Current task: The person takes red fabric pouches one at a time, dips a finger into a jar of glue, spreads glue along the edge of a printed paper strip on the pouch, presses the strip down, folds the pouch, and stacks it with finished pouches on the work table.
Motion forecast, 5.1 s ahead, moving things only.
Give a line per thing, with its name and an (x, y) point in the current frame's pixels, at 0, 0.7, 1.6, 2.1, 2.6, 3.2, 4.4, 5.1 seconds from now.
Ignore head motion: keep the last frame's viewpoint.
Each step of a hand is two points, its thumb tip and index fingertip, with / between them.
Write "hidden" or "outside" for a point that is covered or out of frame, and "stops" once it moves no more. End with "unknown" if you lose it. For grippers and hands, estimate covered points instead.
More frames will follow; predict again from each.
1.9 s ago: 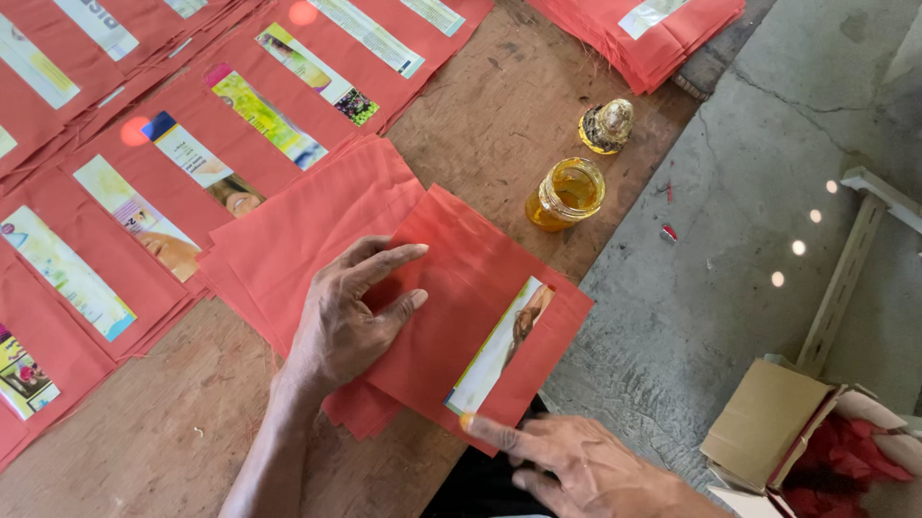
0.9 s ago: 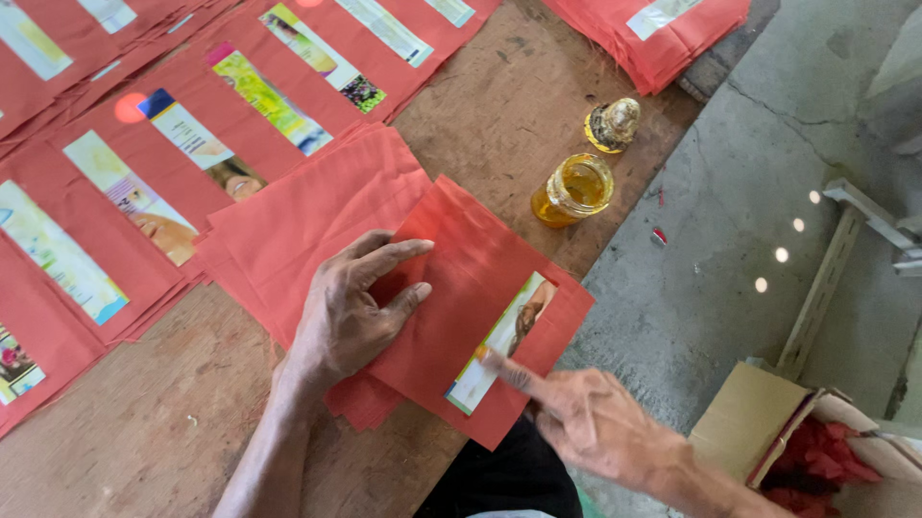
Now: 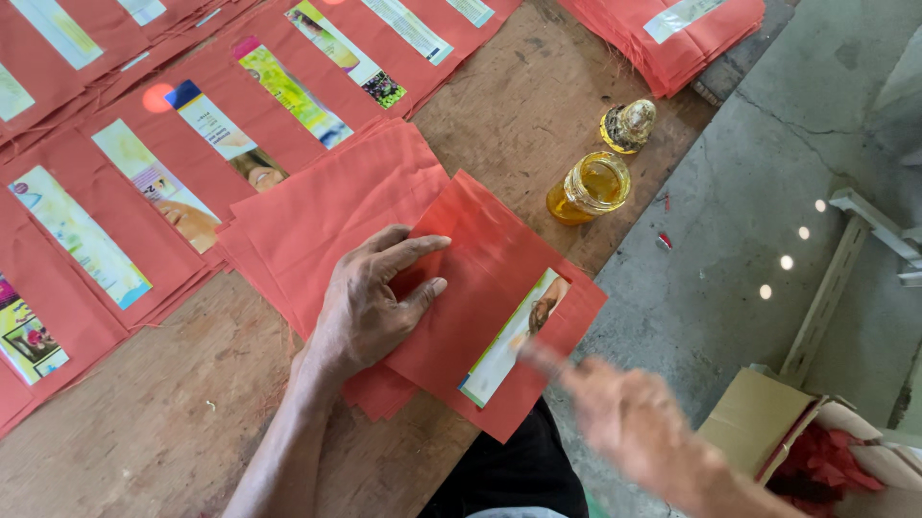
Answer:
red fabric pouch with white and brown photo strip: (483, 302) (480, 300) (480, 301) (481, 302) (532, 325) (416, 137) outside outside
left hand: (437, 287)/(443, 241) (444, 282)/(445, 236) (444, 284)/(447, 238) (447, 279)/(456, 239) (483, 383)/(547, 334) (406, 91)/outside outside outside
right hand: (584, 405)/(514, 337) (614, 349)/(566, 293) (617, 342)/(566, 274) (548, 439)/(486, 370) (603, 405)/(624, 330) (680, 92)/outside outside outside

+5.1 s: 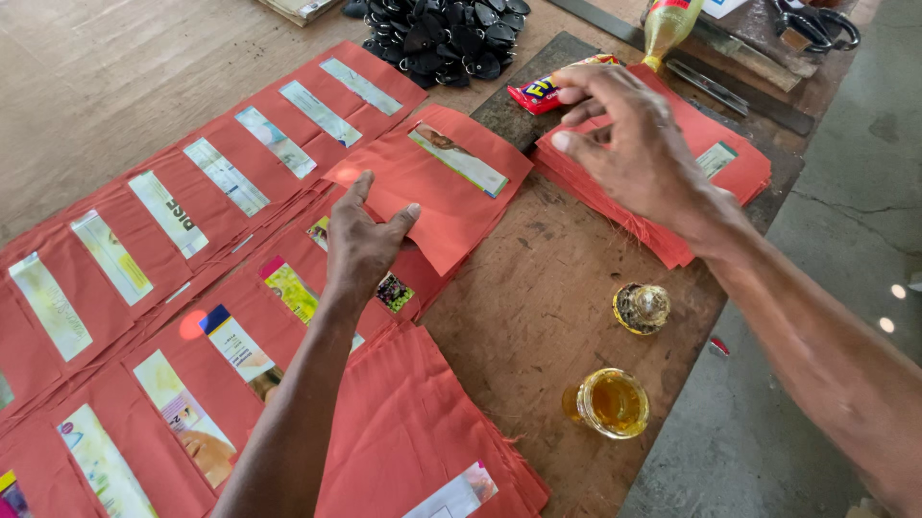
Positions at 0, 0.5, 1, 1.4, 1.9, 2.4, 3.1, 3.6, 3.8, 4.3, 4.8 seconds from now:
red fabric pouch with white and brown photo strip: (432, 180) (433, 211) stops
red fabric pouch with grey-white printed strip: (403, 439) (394, 458) (396, 460) (402, 498) outside outside (493, 484) (496, 488) (495, 489) (502, 485) (502, 485)
left hand: (421, 203)/(363, 161) (393, 409)/(387, 376) (363, 486)/(366, 488) outside outside outside (454, 509)/(488, 466) outside/(497, 469) outside/(502, 467) outside/(485, 458) outside/(474, 457)
right hand: (556, 140)/(555, 78) (716, 411)/(715, 327) outside/(518, 462) (461, 426)/(430, 391) (549, 501)/(494, 403) (643, 505)/(610, 439) outside/(662, 495) outside/(627, 505) outside/(618, 510) outside outside

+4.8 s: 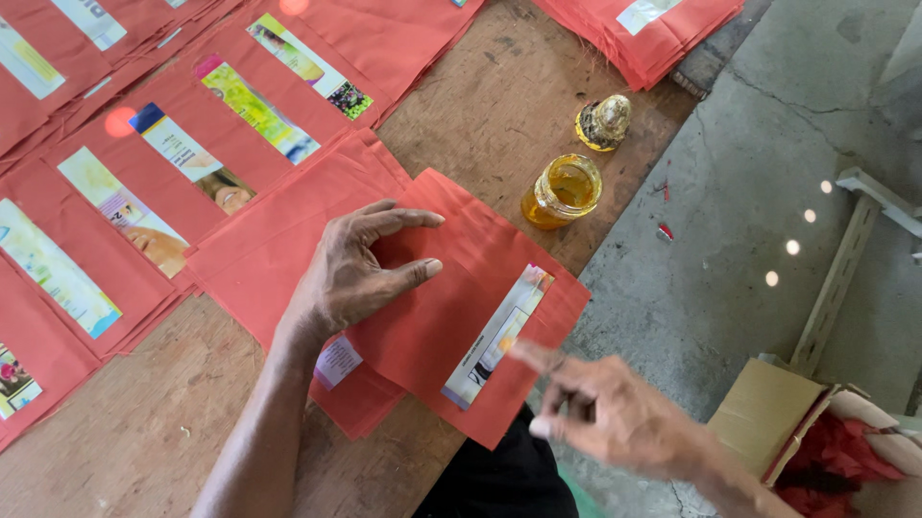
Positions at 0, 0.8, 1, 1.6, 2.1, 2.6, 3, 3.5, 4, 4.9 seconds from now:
right hand: (542, 427)/(508, 337) (568, 375)/(515, 296) (543, 406)/(481, 340) (534, 430)/(465, 369) (588, 352)/(536, 289) (568, 392)/(510, 327) (554, 407)/(487, 366) (549, 406)/(477, 341) (583, 362)/(537, 292) (548, 415)/(472, 365)

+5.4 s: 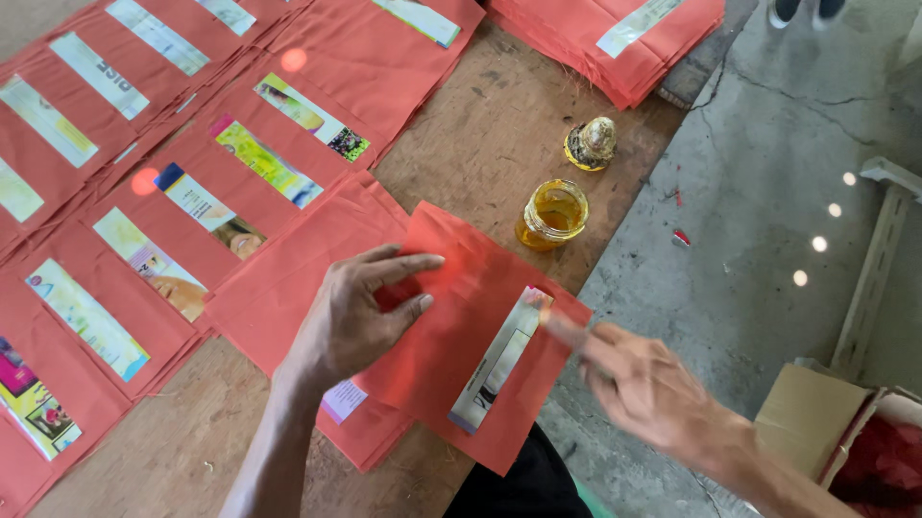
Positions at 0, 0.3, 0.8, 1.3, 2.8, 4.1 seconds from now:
red fabric pouch with grey-white printed strip: (465, 334) (530, 371) (459, 281) (360, 48) (332, 95) (332, 95)
red fabric pouch with pink and blue printed strip: (303, 281) (303, 281) (303, 281) (303, 281) (363, 310) (434, 456)
left hand: (424, 303)/(438, 261) (476, 415)/(511, 386) (324, 349)/(294, 255) (304, 118)/(223, 11) (318, 245)/(314, 230) (359, 452)/(369, 410)
right hand: (583, 372)/(545, 313) (613, 385)/(682, 263) (614, 262)/(655, 90) outside (460, 269)/(424, 179) (454, 222)/(431, 138)

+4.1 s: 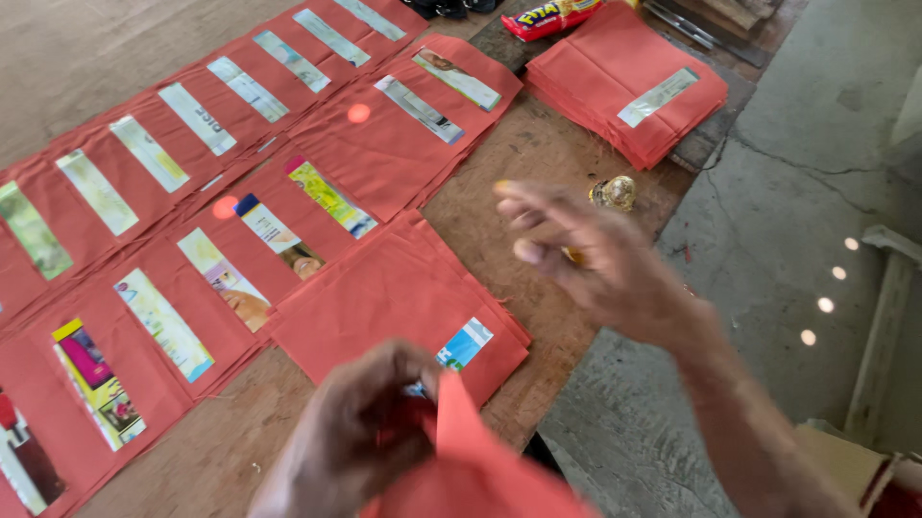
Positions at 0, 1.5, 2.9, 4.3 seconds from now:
red fabric pouch with pink and blue printed strip: (468, 468) (524, 359) (507, 361) (455, 365)
left hand: (421, 443)/(432, 407) (473, 309)/(458, 248) (467, 308)/(453, 250) (458, 311)/(446, 253)
right hand: (520, 251)/(503, 187) (674, 397)/(679, 314) outside/(505, 467) (566, 475)/(512, 413)

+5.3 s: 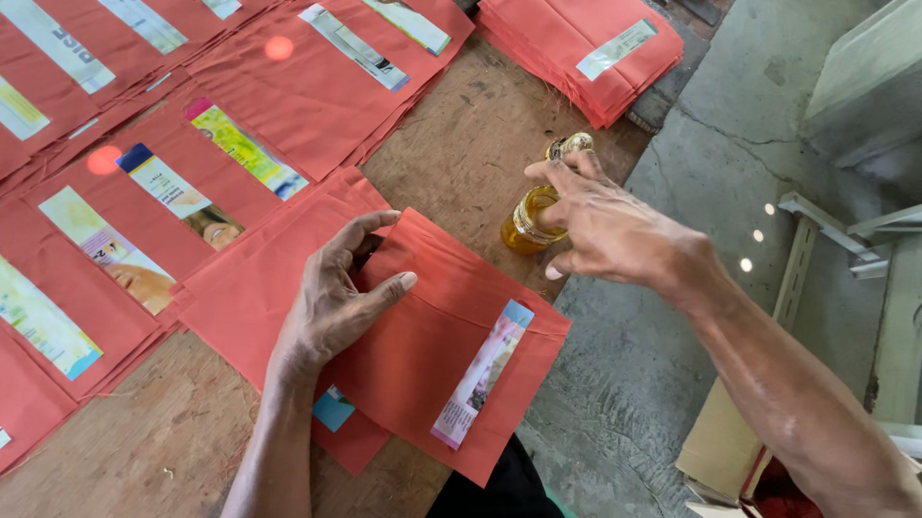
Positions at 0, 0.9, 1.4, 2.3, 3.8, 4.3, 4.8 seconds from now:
red fabric pouch with pink and blue printed strip: (444, 342) (449, 341) (445, 343) (439, 350) (476, 353) (437, 373) (296, 147)
left hand: (410, 281)/(394, 217) (414, 282)/(398, 221) (411, 286)/(395, 223) (408, 300)/(426, 224) (423, 328)/(460, 295) (396, 456)/(419, 418) (200, 288)/(128, 154)
right hand: (554, 277)/(544, 233) (549, 426)/(507, 336) (538, 455)/(484, 392) (524, 474)/(460, 428) (561, 434)/(529, 376) (577, 418)/(620, 245) (488, 57)/outside

